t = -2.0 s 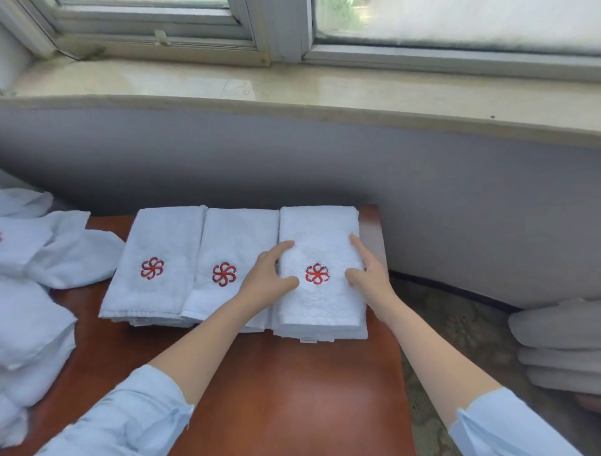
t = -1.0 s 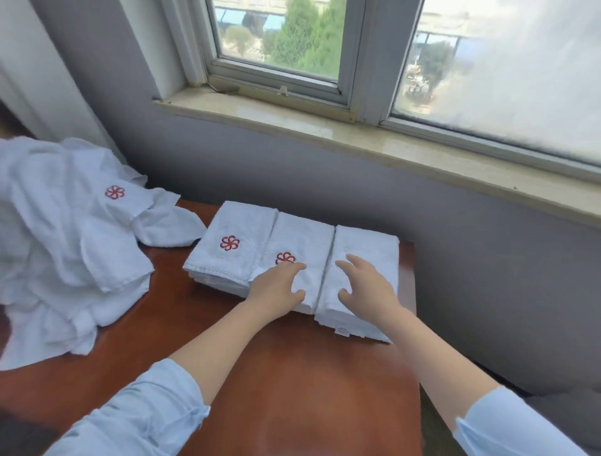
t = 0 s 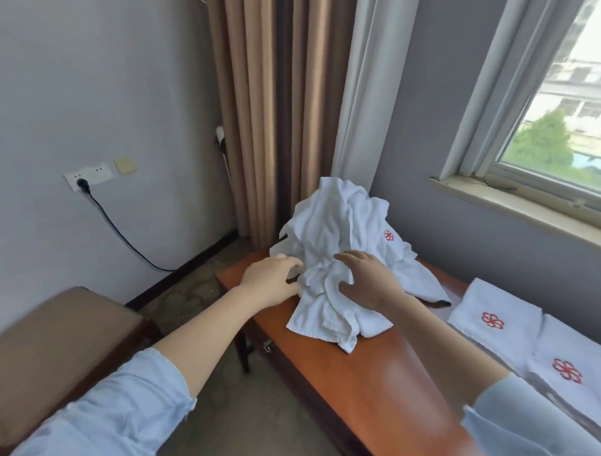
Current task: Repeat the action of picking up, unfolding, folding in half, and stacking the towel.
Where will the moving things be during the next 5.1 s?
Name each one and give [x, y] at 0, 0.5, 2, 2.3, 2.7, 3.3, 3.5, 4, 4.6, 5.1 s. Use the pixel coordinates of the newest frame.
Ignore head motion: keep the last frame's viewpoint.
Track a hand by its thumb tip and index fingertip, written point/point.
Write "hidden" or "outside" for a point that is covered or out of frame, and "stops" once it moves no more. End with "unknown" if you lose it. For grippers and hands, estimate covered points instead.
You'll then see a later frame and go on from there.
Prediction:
white towel with red flower emblem: [329, 216] [329, 216] [333, 221] [353, 247] [415, 323] [508, 429] outside outside outside outside
left hand: [303, 281]/[301, 261] [302, 223]/[306, 207] [359, 179]/[355, 184] [400, 208]/[395, 211] [494, 295]/[489, 296] outside outside outside [431, 397]/[442, 385] [397, 382]/[396, 371]
right hand: [341, 283]/[335, 251] [335, 223]/[335, 203] [384, 182]/[381, 187] [404, 213]/[419, 218] [509, 326]/[524, 314] outside outside outside [482, 432]/[480, 400] [452, 394]/[460, 377]

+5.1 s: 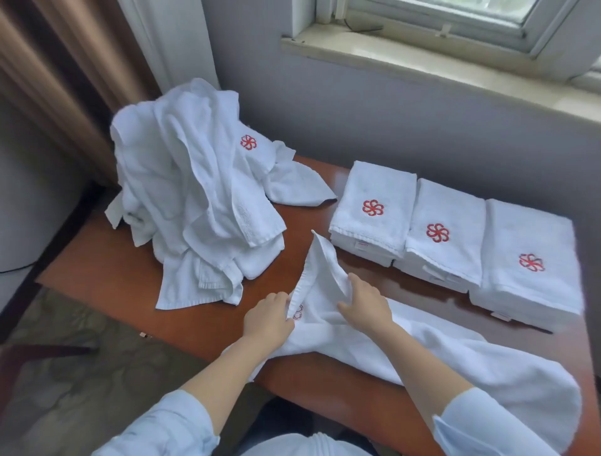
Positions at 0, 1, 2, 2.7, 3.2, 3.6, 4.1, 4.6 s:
white towel with red flower emblem: [390, 348] [348, 309] [363, 322] [403, 368] [393, 358] [393, 353] [396, 364] [413, 372]
left hand: [290, 315]/[288, 301] [327, 295]/[333, 281] [439, 373]/[441, 362] outside [473, 401]/[478, 376] [476, 376]/[475, 368] [460, 342]/[471, 324] [468, 333]/[478, 330]
right hand: [342, 303]/[349, 280] [380, 292]/[373, 276] [497, 379]/[490, 378] outside [558, 424]/[551, 394] [548, 403]/[545, 409] [520, 390]/[523, 382] [512, 371]/[507, 357]

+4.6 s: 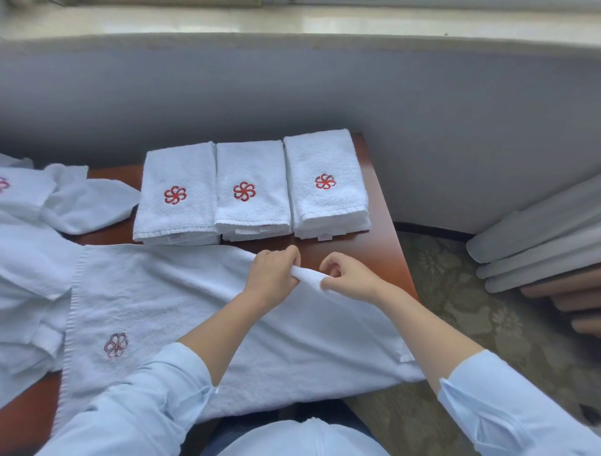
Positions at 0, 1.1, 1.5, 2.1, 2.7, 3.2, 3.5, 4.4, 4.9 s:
white towel with red flower emblem: [249, 334] [264, 317] [269, 324] [272, 345] [260, 357] [246, 348] [231, 340] [203, 343] [194, 336]
left hand: [290, 271]/[292, 265] [277, 221]/[276, 227] [284, 233]/[282, 235] [303, 293]/[299, 293] [284, 311]/[288, 300] [168, 325]/[175, 312] [99, 310]/[107, 291] [96, 259]/[99, 259] [62, 248]/[68, 250]
right hand: [324, 286]/[322, 275] [378, 210]/[372, 211] [385, 215]/[378, 216] [397, 278]/[386, 276] [356, 299]/[349, 290] [234, 302]/[226, 291] [172, 291]/[170, 277] [175, 263]/[177, 264] [150, 249]/[157, 252]

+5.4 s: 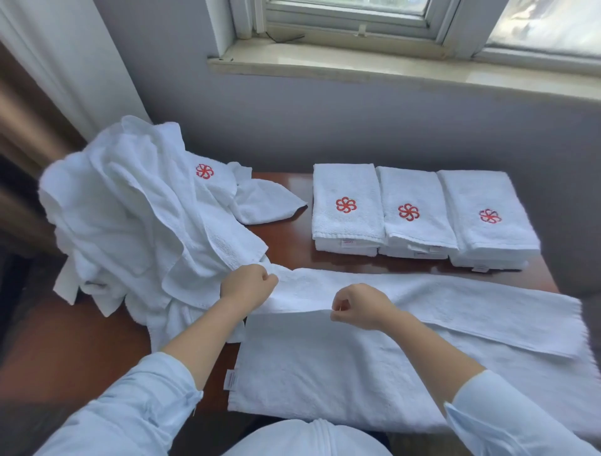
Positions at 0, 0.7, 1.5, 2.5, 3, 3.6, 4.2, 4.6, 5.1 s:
white towel with red flower emblem: [394, 353] [395, 354] [425, 347] [420, 352] [433, 354] [462, 354] [448, 344] stops
left hand: [266, 275]/[261, 289] [331, 295]/[333, 292] [393, 326]/[399, 302] [484, 346]/[488, 329] [491, 343]/[507, 322] [523, 335]/[518, 341] [504, 322]/[492, 290] [507, 324]/[493, 290] [533, 398]/[517, 356]
right hand: [331, 314]/[337, 315] [394, 315]/[385, 311] [458, 323]/[447, 320] [547, 353]/[533, 343] [572, 370]/[558, 350] outside/[596, 360] [546, 328]/[519, 298] [554, 328]/[526, 296] [580, 386]/[554, 360]

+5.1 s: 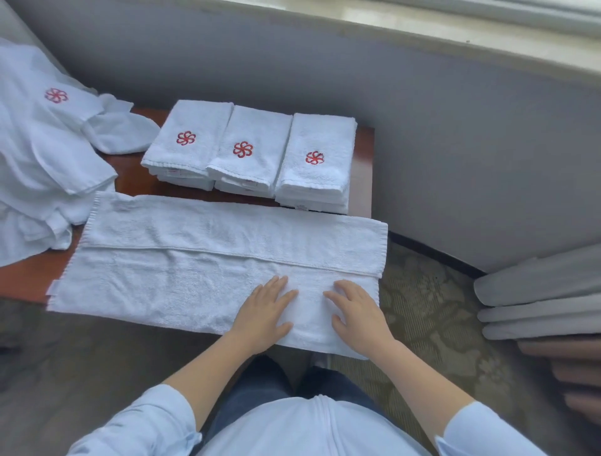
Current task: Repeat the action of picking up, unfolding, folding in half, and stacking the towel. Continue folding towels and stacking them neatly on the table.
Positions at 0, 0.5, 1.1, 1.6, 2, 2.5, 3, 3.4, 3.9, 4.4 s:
white towel with red flower emblem: [230, 268] [223, 270] [212, 275] [217, 252] [230, 243] [227, 244] [232, 245] [232, 245] [229, 243] [214, 249]
left hand: [291, 319]/[296, 285] [257, 337]/[269, 324] [257, 321]/[257, 324] [273, 242]/[271, 245] [287, 216]/[285, 220] [291, 223]/[288, 214] [180, 251]/[177, 236] [107, 296]/[105, 282] [91, 294]/[90, 287] [62, 256]/[54, 234]
right hand: [335, 313]/[326, 291] [343, 355]/[331, 335] [348, 350]/[340, 348] [366, 269]/[357, 266] [369, 234]/[357, 230] [348, 240]/[336, 222] [231, 251]/[218, 236] [142, 284]/[130, 266] [124, 272]/[127, 272] [114, 226]/[119, 228]

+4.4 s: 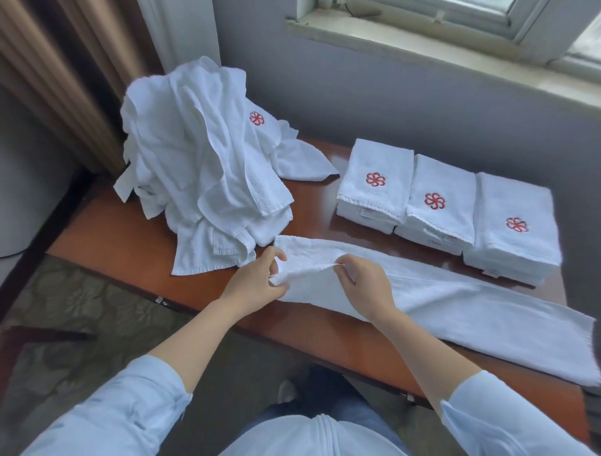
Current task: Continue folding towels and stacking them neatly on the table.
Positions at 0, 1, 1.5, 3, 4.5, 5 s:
white towel with red flower emblem: [423, 306] [410, 299] [414, 298] [414, 298] [381, 285] [371, 286]
left hand: [285, 286]/[284, 264] [271, 246]/[263, 245] [310, 266]/[322, 250] [548, 350]/[562, 325] [401, 277]/[401, 262] [415, 311]/[422, 275]
right hand: [339, 266]/[338, 267] [334, 246]/[336, 251] [355, 279]/[362, 260] [584, 362]/[587, 338] [455, 296]/[452, 274] [430, 319]/[445, 277]

